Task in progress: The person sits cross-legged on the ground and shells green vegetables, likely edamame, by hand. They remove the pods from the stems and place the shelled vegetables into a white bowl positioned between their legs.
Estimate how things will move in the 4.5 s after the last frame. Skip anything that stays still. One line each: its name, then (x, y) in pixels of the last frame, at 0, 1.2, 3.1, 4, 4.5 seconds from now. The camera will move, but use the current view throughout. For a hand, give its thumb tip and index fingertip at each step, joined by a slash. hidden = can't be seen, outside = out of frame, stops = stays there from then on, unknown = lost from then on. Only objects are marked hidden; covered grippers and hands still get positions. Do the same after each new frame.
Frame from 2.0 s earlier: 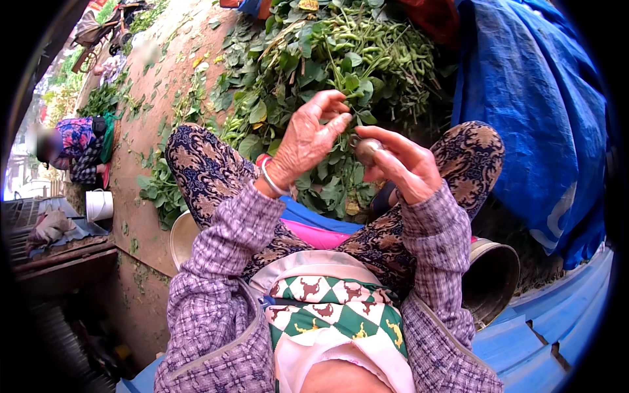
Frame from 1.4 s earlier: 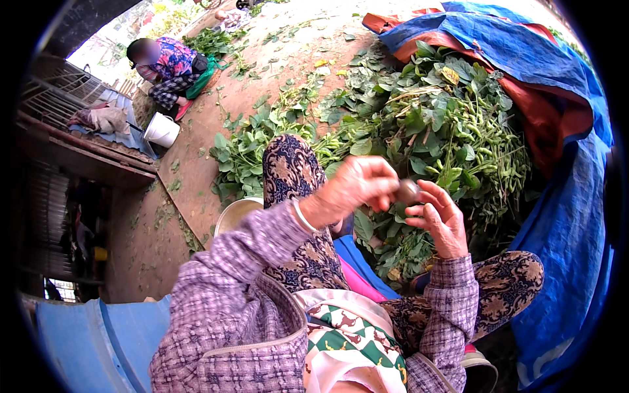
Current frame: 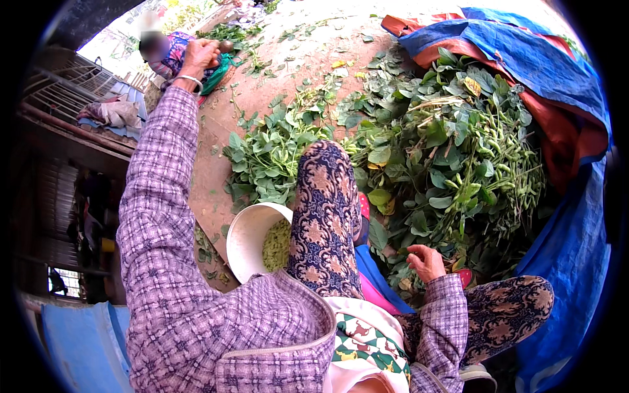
leafy edamame stalk with pods: hidden hidden (461, 209) (476, 241) (491, 219)
left hand: (222, 42)/(223, 49) (268, 119)/(269, 122) (476, 181)/(472, 181) (520, 210)/(498, 196) (480, 180)/(476, 188)
right hand: (413, 257)/(412, 250) (413, 258)/(411, 250) (444, 247)/(445, 241) (461, 249)/(480, 235) (492, 225)/(482, 214)

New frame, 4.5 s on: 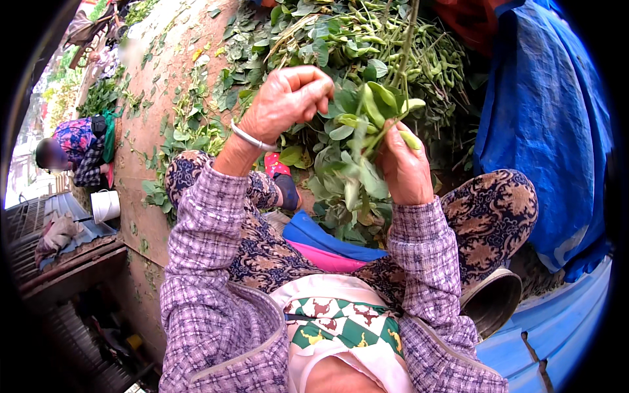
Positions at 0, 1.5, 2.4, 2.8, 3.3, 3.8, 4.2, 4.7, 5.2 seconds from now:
leafy edamame stalk with pods: (385, 118) (390, 143) (389, 147) (395, 150) (399, 154) (398, 148) (401, 149) (404, 150) (384, 159)
left hand: (331, 85)/(337, 96) (367, 132)/(371, 133) (369, 124)/(371, 130) (370, 130)/(377, 134) (378, 140)/(388, 139) (391, 133)/(384, 140) (395, 141)/(386, 141) (387, 139)/(389, 136) (372, 148)/(372, 149)
right hand: (389, 124)/(371, 118) (393, 136)/(379, 143) (383, 141)/(375, 144) (389, 146)/(381, 147) (396, 148)/(388, 154) (395, 143)/(387, 154) (405, 139)/(394, 146) (387, 145)/(378, 145) (377, 171)/(364, 160)

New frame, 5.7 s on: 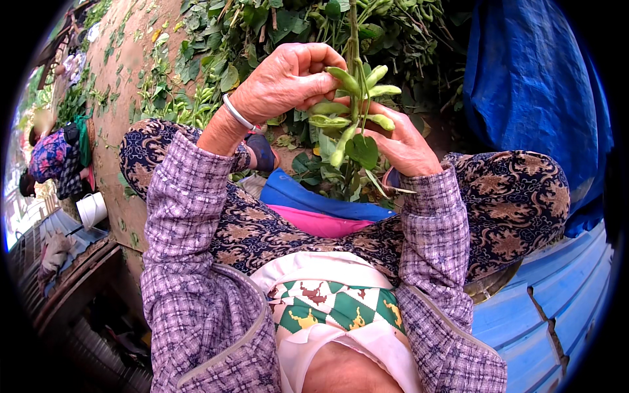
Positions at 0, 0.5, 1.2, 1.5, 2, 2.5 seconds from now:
leafy edamame stalk with pods: (357, 101) (367, 96) (370, 94) (374, 95) (413, 73) (387, 71)
left hand: (342, 80)/(347, 75) (344, 93)/(352, 85) (339, 91)/(354, 90) (343, 96)/(362, 97) (343, 67)/(355, 73) (359, 69)/(362, 75)
right hand: (358, 132)/(342, 107) (355, 129)/(347, 115) (365, 117)/(360, 107) (365, 119)/(360, 104) (397, 87)/(392, 82) (378, 88)/(373, 89)

